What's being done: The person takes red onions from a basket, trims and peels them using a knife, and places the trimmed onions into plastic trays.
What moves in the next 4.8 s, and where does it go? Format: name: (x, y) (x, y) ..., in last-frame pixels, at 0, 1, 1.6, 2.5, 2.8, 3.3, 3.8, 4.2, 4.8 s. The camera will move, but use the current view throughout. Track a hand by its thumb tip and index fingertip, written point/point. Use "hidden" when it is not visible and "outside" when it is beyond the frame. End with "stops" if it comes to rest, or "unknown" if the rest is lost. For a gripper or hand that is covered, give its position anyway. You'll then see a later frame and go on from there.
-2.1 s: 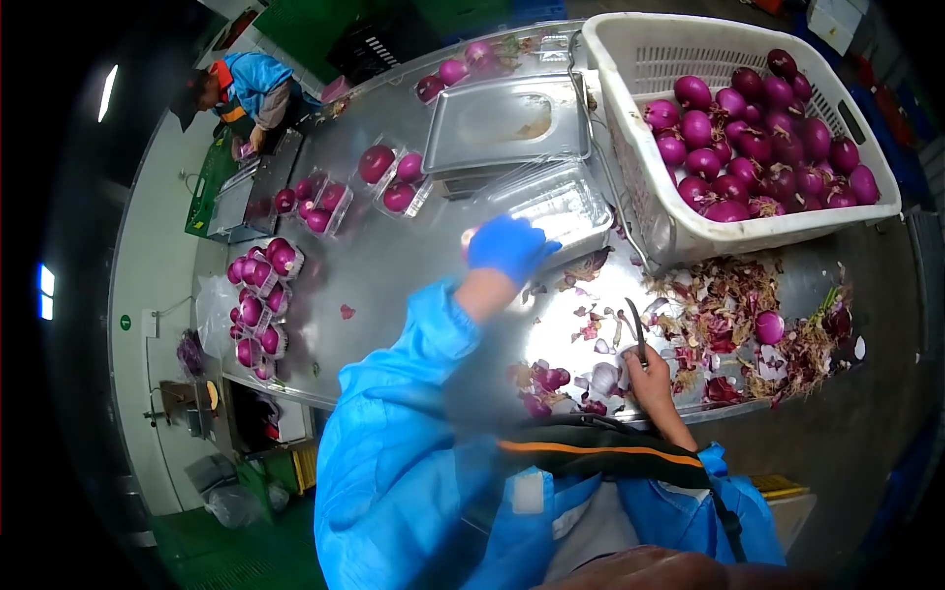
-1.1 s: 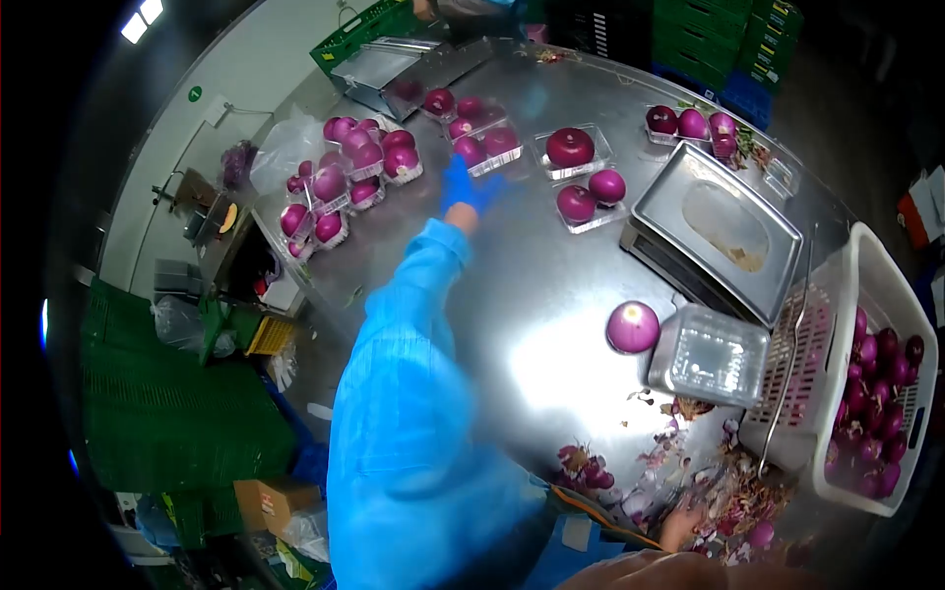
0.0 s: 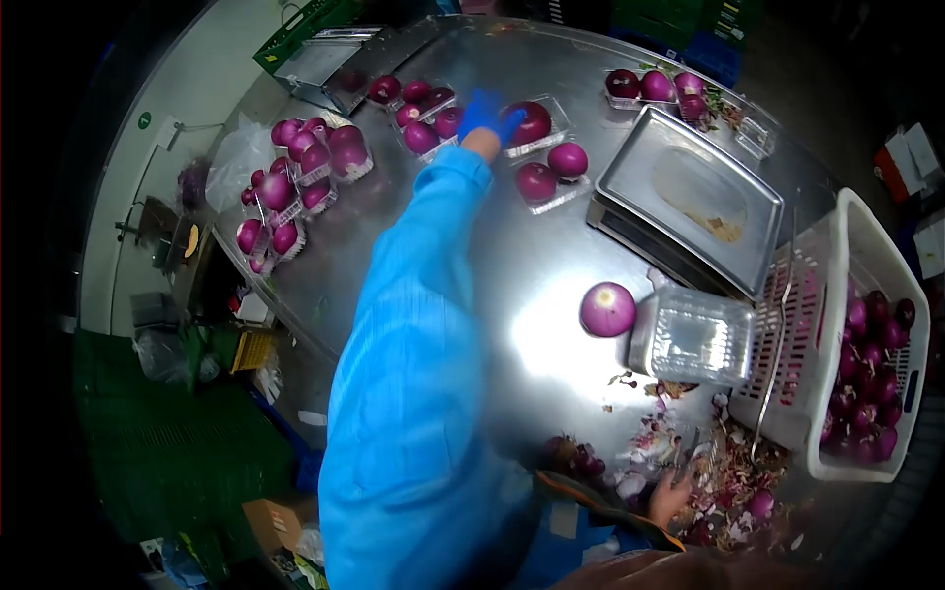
curved knife: (681, 460) (722, 490) (727, 500) (734, 504) (804, 515) (786, 533) (771, 547) (767, 542) (782, 528)
red onion: hidden (850, 299) (850, 299) (863, 299) (891, 413) (771, 514) (736, 498) (730, 487) (729, 486)
left hand: (520, 116)/(497, 96) (836, 336)/(831, 330) (855, 359)/(841, 337) (873, 328)/(868, 306) (899, 445)/(903, 413) (791, 557)/(805, 511) (767, 543)/(774, 505) (765, 538)/(773, 496) (749, 552)/(775, 494)
right hand: (672, 471)/(682, 466) (717, 501)/(722, 499) (723, 506)/(727, 503) (734, 504)/(736, 502) (801, 514)/(799, 508) (774, 545)/(796, 540) (764, 551)/(778, 540) (760, 545)/(775, 534) (774, 540)/(766, 516)

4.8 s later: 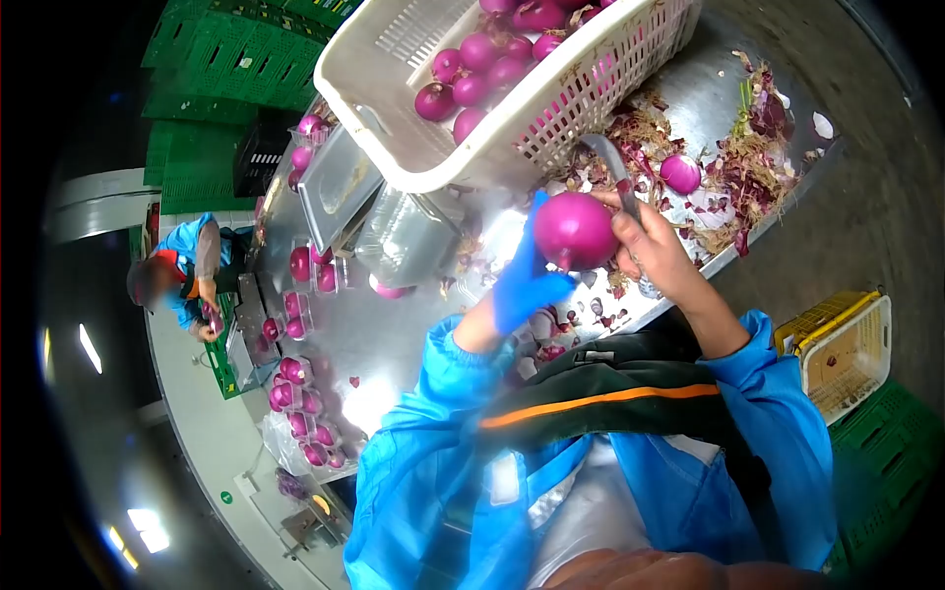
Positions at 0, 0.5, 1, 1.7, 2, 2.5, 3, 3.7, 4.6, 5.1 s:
curved knife: (625, 189) (585, 246) (615, 203) (603, 217) (607, 211) (631, 196) (607, 145) (658, 229) (629, 237) (678, 191)
red onion: (576, 230) (567, 249) (584, 253) (518, 278) stops
red onion: hidden hidden hidden (445, 39) (471, 38) (487, 22) (538, 130) (599, 221) (596, 256) (595, 244)
left hand: (570, 277)/(550, 196) (586, 288)/(548, 213) (594, 298)/(557, 214) (476, 279)/(495, 255) (479, 40)/(464, 10) (497, 34)/(484, 17) (541, 157)/(525, 74) (593, 229)/(598, 187) (608, 294)/(589, 203) (609, 285)/(587, 192)
right hand: (611, 218)/(594, 210) (615, 250)/(612, 237) (598, 242)/(600, 220) (594, 244)/(594, 227) (604, 232)/(603, 221) (625, 215)/(623, 211) (639, 176)/(632, 140) (645, 244)/(645, 188) (645, 243)/(640, 226) (651, 221)/(659, 180)

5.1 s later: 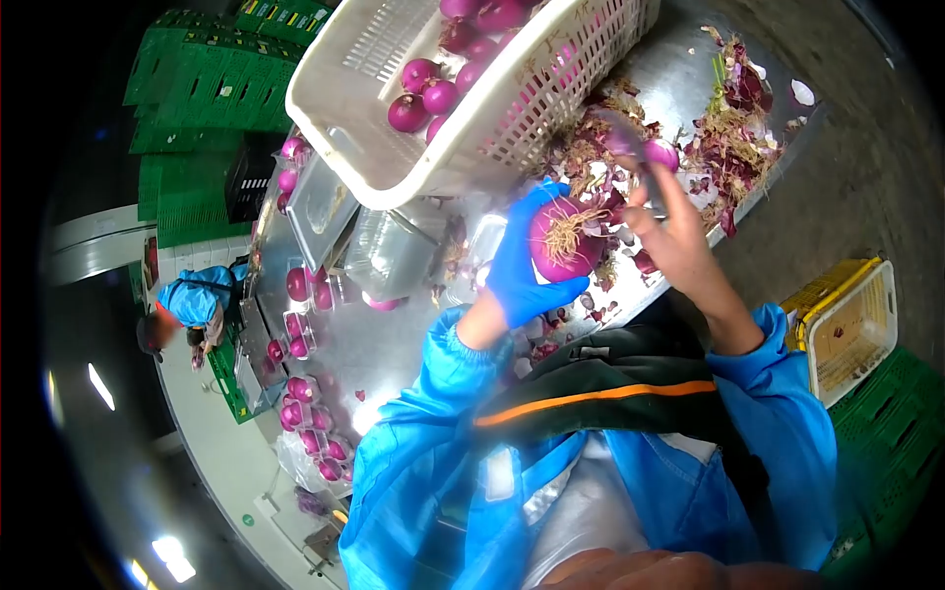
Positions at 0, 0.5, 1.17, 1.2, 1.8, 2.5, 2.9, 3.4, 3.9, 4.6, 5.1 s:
curved knife: (645, 177) (632, 183) (592, 227) (585, 227) (524, 239) (467, 292) (467, 291) (447, 297) (461, 305) (525, 273) (583, 251)
clear plastic tray: (501, 284) (501, 284) (501, 284) (501, 284) (490, 275) (385, 366) (321, 353) (294, 333) stops
red onion: (505, 284) (505, 284) (505, 284) (505, 284) (505, 284) (391, 378) (324, 359) (296, 342) stops
red onion: (567, 240) (563, 227) (570, 268) (565, 268) (479, 253) (364, 360) (308, 351) (288, 330) stops
clear plastic tray: hidden hidden hidden hidden hidden (388, 246) (388, 246) (388, 246) (385, 243) (453, 322) (518, 298)
left hand: (585, 280)/(552, 188) (579, 258)/(547, 185) (526, 287)/(502, 240) (514, 286)/(493, 245) (456, 300)/(445, 285) (380, 386)/(378, 377) (340, 355)/(318, 354) (309, 330)/(292, 328) (378, 291)/(365, 264) (438, 320)/(431, 326) (354, 110)/(377, 99)
right hand: (619, 211)/(626, 167) (595, 220)/(632, 154) (578, 260)/(572, 240) (572, 264)/(568, 242) (514, 250)/(520, 219) (476, 316)/(480, 315) (477, 313)/(480, 312) (456, 316)/(457, 315) (461, 320)/(464, 313) (525, 292)/(534, 288) (582, 261)/(586, 251)

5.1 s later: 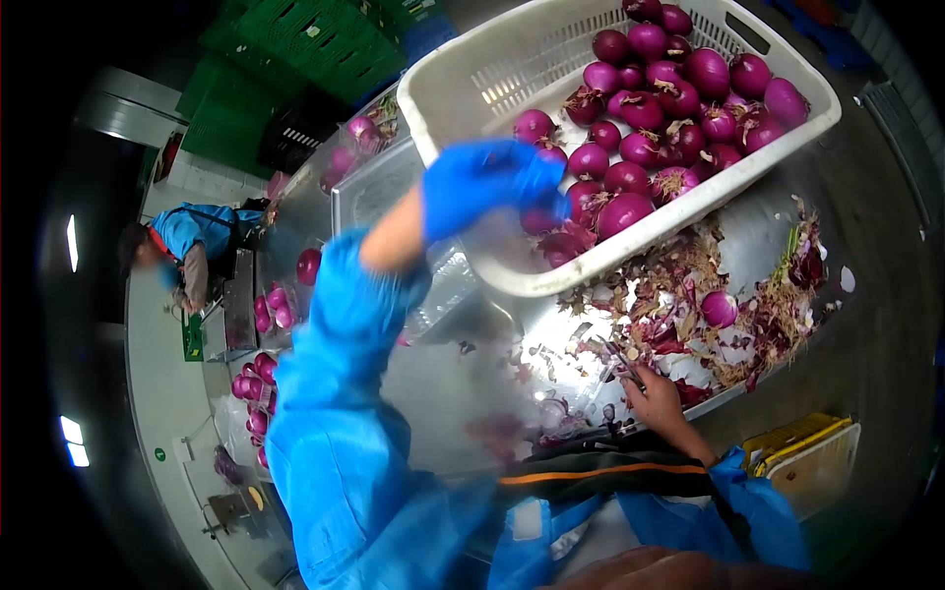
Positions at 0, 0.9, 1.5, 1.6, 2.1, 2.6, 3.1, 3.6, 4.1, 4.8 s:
curved knife: (629, 370) (693, 326) (697, 350) (694, 358) (730, 338) (672, 371) (697, 349) (661, 359) (656, 346) (680, 320)
red onion: (540, 215) (573, 147) (659, 340) (654, 355) (665, 346) (636, 366) (628, 361) (570, 387) (565, 393) (565, 393)
left hand: (546, 183)/(559, 174) (580, 173)/(581, 136) (677, 403)/(683, 282) (664, 414)/(679, 303) (665, 414)/(667, 307) (655, 403)/(661, 340) (657, 411)/(651, 326) (596, 410)/(584, 347) (582, 246)/(592, 244) (532, 169)/(526, 152)
right hand: (626, 380)/(630, 371) (683, 345)/(683, 341) (716, 361)/(728, 355) (720, 360)/(725, 354) (726, 361)/(690, 346) (692, 377)/(696, 356) (680, 381)/(694, 338) (647, 379)/(644, 370) (648, 358)/(647, 347) (676, 328)/(679, 330)

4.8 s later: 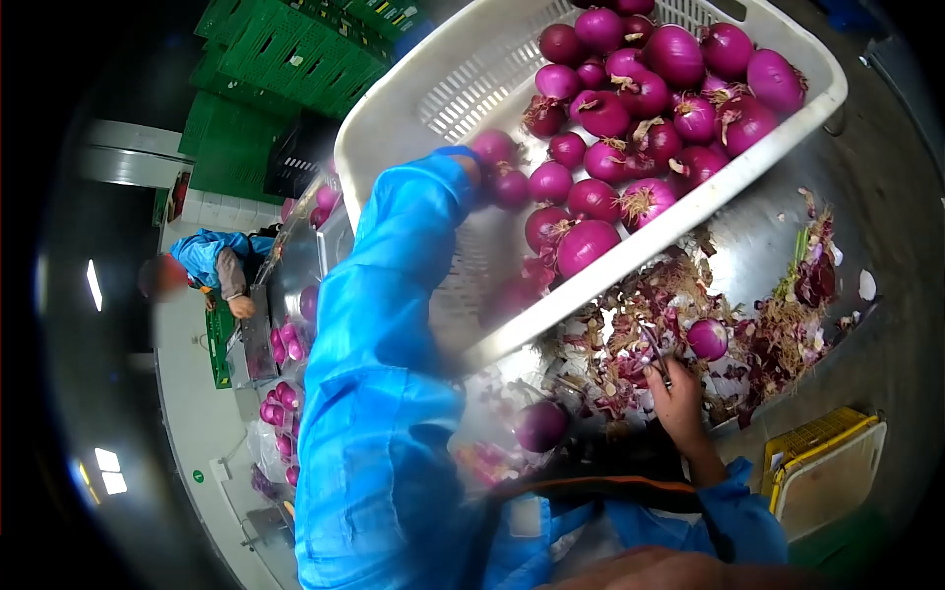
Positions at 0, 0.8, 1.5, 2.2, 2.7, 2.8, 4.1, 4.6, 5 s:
curved knife: (657, 357) (676, 374) (693, 377) (647, 450) (675, 440) (665, 444) (618, 443) (645, 430) (631, 423)
red onion: (472, 184) (467, 180) (568, 221) (608, 450) (596, 429) (593, 432) (603, 443) (594, 417) (596, 404)
left hand: (490, 200)/(484, 179) (485, 207)/(477, 181) (540, 257)/(577, 178) (587, 445)/(630, 412) (572, 420)/(624, 404) (600, 452)/(624, 415) (609, 477)/(611, 401) (611, 456)/(585, 377) (612, 447)/(587, 368)
right hand: (651, 367)/(656, 368) (663, 381)/(671, 380) (658, 399)/(679, 357) (671, 460)/(673, 451) (652, 454)/(672, 410) (646, 456)/(665, 419) (654, 445)/(652, 431) (645, 447)/(652, 418) (641, 440)/(653, 416)

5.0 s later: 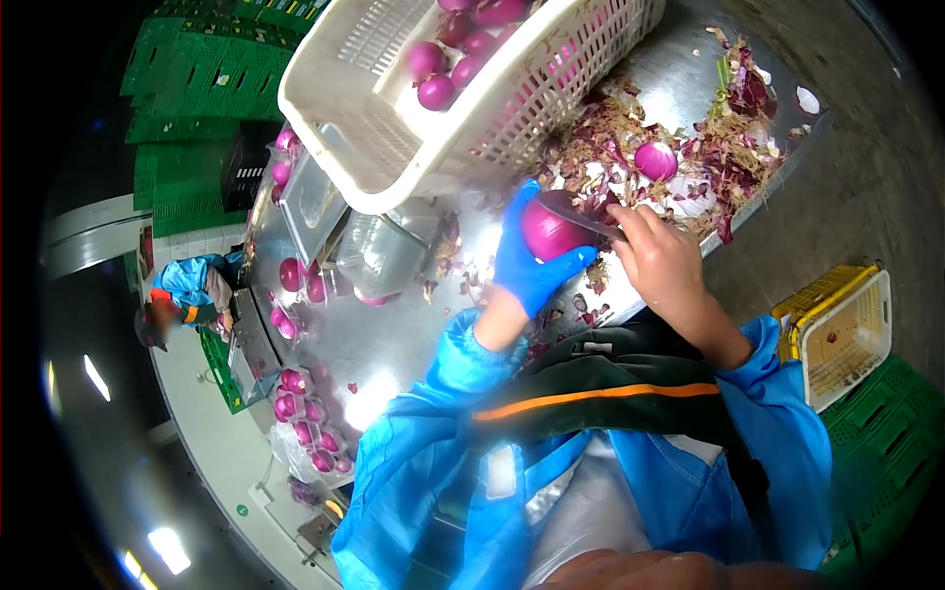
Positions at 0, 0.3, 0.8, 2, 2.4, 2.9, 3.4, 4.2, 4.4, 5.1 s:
curved knife: (594, 226) (604, 218) (612, 185) hidden (536, 241) (447, 312) (437, 318) (483, 298) (492, 287) (582, 219)
clear plastic tray: (524, 296) (524, 296) (524, 296) (524, 296) (521, 286) (453, 346) (329, 334) (265, 315) stops
red onion: hidden hidden hidden (507, 313) (503, 309) (435, 367) (332, 344) (268, 314) stops
red onion: (558, 227) (545, 225) (568, 243) (526, 270) (512, 262) (438, 330) (313, 334) (260, 319) stops
clear plastic tray: hidden hidden hidden (387, 238) (387, 238) (387, 238) (387, 238) (390, 230) (371, 231) (518, 293)
left hand: (585, 258)/(536, 192) (580, 249)/(516, 187) (600, 280)/(542, 203) (505, 329)/(502, 304) (478, 315)/(475, 301) (415, 372)/(414, 361) (339, 359)/(342, 357) (394, 281)/(390, 278) (380, 284)/(378, 282) (354, 141)/(359, 118)
right hand: (613, 243)/(612, 210) (624, 240)/(626, 208) (603, 220)/(594, 206) (520, 294)/(522, 239) (538, 253)/(540, 221) (453, 330)/(450, 314) (444, 334)/(444, 327) (486, 316)/(491, 310) (496, 307)/(499, 302) (573, 247)/(572, 247)

